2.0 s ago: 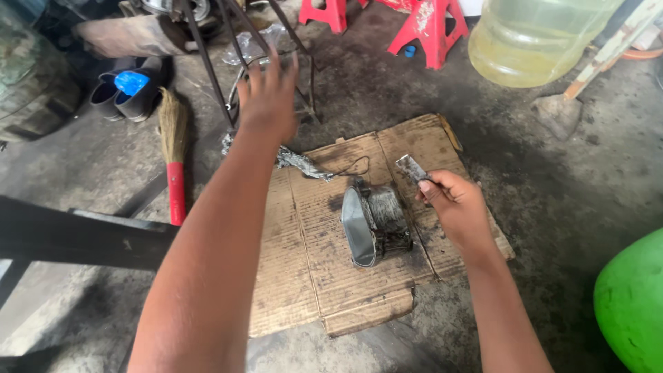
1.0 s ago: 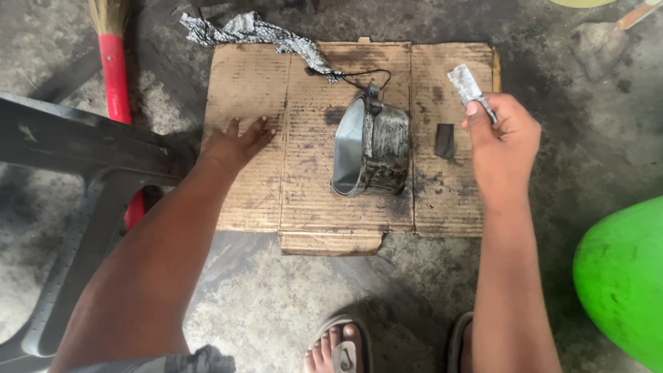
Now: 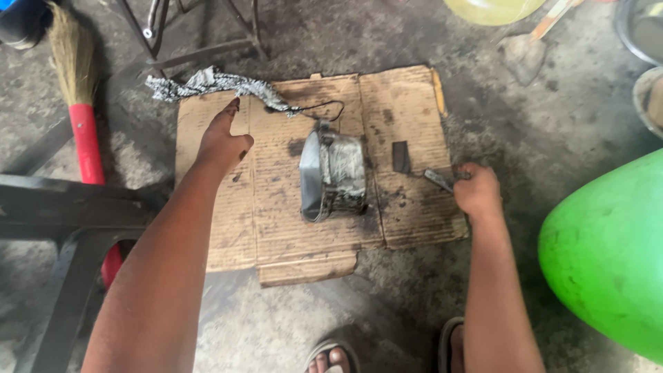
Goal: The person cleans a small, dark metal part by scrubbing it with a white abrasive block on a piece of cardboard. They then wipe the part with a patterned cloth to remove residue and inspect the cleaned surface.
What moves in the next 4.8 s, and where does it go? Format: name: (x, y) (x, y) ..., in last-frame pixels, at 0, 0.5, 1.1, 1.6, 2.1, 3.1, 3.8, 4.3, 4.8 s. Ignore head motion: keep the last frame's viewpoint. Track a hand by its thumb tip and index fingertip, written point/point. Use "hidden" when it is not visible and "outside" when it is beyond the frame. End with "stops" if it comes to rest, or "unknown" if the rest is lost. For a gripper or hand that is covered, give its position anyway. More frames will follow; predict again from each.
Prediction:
black-and-white patterned cloth: (215, 84) (215, 84) (222, 69) (242, 44) (328, 51) outside (468, 11) outside (425, 35)
flat whitish abrasive block: (439, 181) (446, 168) stops
left hand: (249, 138)/(235, 99) (283, 117)/(288, 93) (277, 97)/(275, 87) outside outside outside outside outside outside
right hand: (463, 182)/(461, 168) (479, 146)/(476, 134) (488, 138)/(485, 127) outside outside (397, 10)/(399, 6) outside (438, 15)/outside outside

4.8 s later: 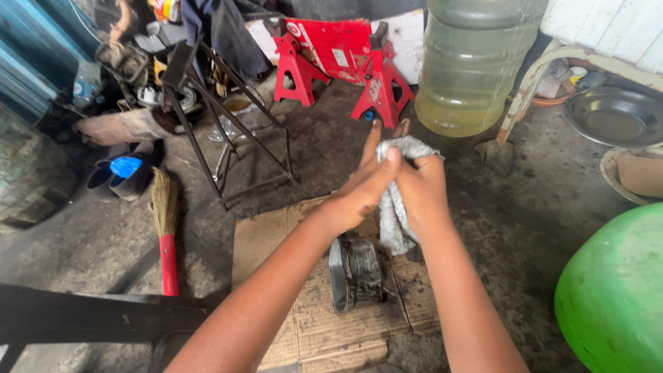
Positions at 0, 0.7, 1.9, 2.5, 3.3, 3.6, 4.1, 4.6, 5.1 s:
black-and-white patterned cloth: (400, 192) (407, 190) (326, 227) (534, 161) (439, 251) (462, 206) (457, 222) (420, 216) (477, 213)
left hand: (389, 150)/(399, 128) (407, 219)/(414, 167) (272, 124)/(318, 128) (338, 212)/(335, 233) (377, 214)/(377, 218) (436, 237)/(423, 219) (396, 219)/(405, 213) (381, 198)/(396, 188) (393, 195)/(420, 177)
right hand: (394, 163)/(387, 159) (432, 156)/(411, 164) (318, 234)/(316, 235) (544, 154)/(537, 130) (500, 233)/(456, 221) (521, 162)/(471, 135) (544, 166)/(467, 160) (425, 241)/(417, 244) (516, 212)/(511, 182)

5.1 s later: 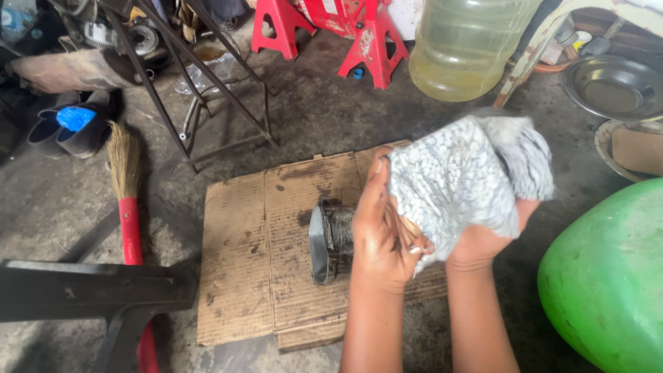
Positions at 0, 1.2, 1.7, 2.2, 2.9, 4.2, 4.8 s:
dark metal engine cover: (334, 240) (334, 240) (334, 240) (330, 244) (323, 242) (324, 232) (325, 251)
black-and-white patterned cloth: (466, 181) (469, 171) (469, 189) (363, 216) (355, 224) (355, 212) (350, 231)
left hand: (377, 159)/(407, 140) (431, 213)/(426, 215) (326, 190)/(319, 228) (331, 195)/(331, 216) (331, 194)/(339, 206) stops
right hand: (506, 181)/(501, 150) (497, 142)/(493, 142) (481, 180)/(467, 182) (370, 221)/(372, 227) (358, 243)/(361, 248) (359, 216)/(361, 221) (351, 244)/(360, 254)

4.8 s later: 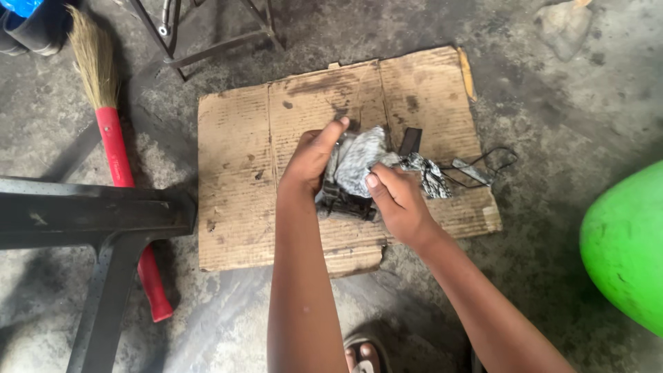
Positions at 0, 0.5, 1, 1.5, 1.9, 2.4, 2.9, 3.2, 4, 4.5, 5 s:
dark metal engine cover: (347, 186) (354, 173) (356, 172) (353, 173) (356, 174) (356, 174) (355, 175) (354, 174) (360, 163) stops
black-and-white patterned cloth: (368, 161) (433, 142) (432, 151) (419, 171) (398, 152) (412, 184) (415, 176) (378, 158) (400, 150) (398, 151) (373, 133)
right hand: (369, 176)/(377, 187) (481, 112)/(465, 106) (471, 123)/(453, 112) (429, 137)/(432, 136) (400, 160)/(397, 155) (419, 175)/(411, 165) (430, 169)/(421, 149) (396, 178)/(386, 161) (405, 155)/(402, 142) (409, 160)/(403, 150) (386, 167)/(378, 150)

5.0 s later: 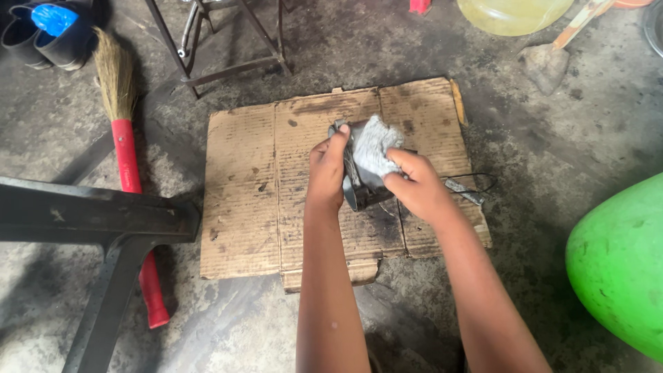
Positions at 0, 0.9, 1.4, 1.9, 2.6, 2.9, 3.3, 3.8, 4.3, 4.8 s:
dark metal engine cover: (365, 174) (376, 170) (383, 173) (382, 175) (381, 160) (374, 164) (374, 162) (349, 154) stops
black-and-white patterned cloth: (375, 149) (398, 155) (400, 154) (403, 157) (441, 163) (457, 156) (571, 131) (379, 165) (379, 151) (379, 163)
left hand: (345, 129)/(358, 140) (390, 106)/(390, 126) (401, 107)/(393, 127) (402, 111)/(393, 130) (383, 104)/(379, 123) (359, 113)/(370, 130) (331, 119)/(339, 127) (300, 146)/(312, 144) (297, 149)/(317, 146) (305, 148)/(323, 151)
right hand: (386, 180)/(379, 165) (410, 173)/(399, 167) (411, 168)/(404, 167) (412, 172)/(401, 161) (472, 153)/(451, 137) (504, 159)/(471, 126) (647, 152)/(610, 93) (401, 198)/(370, 163) (377, 153)/(384, 119) (368, 150)/(394, 105)

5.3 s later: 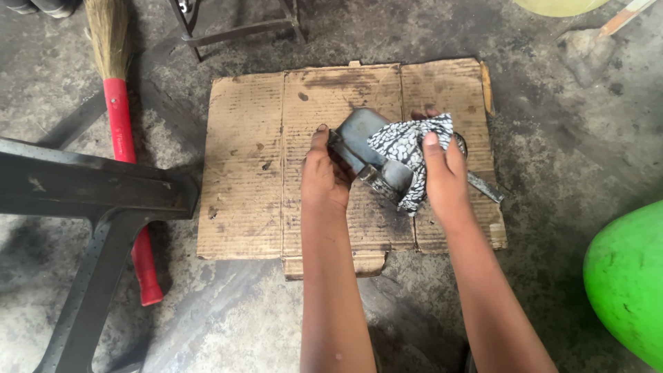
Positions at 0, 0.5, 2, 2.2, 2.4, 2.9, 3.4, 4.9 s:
dark metal engine cover: (371, 155) (378, 153) (401, 146) (390, 139) (385, 136) (331, 132) (310, 146) (382, 131)
black-and-white patterned cloth: (414, 150) (410, 156) (429, 173) (418, 161) (441, 135) (377, 116) (342, 114) (403, 114)
left hand: (320, 127)/(334, 133) (332, 124)/(345, 132) (368, 81)/(373, 98) (354, 72)/(363, 82) (335, 79)/(349, 86) (271, 160)/(291, 155) (202, 146)/(230, 128) (364, 120)/(329, 92)
right hand: (425, 134)/(423, 118) (389, 167)/(443, 104) (443, 120)/(423, 102) (429, 146)/(428, 106) (433, 172)/(428, 144) (381, 123)/(388, 112) (346, 123)/(344, 112) (394, 100)/(394, 93)

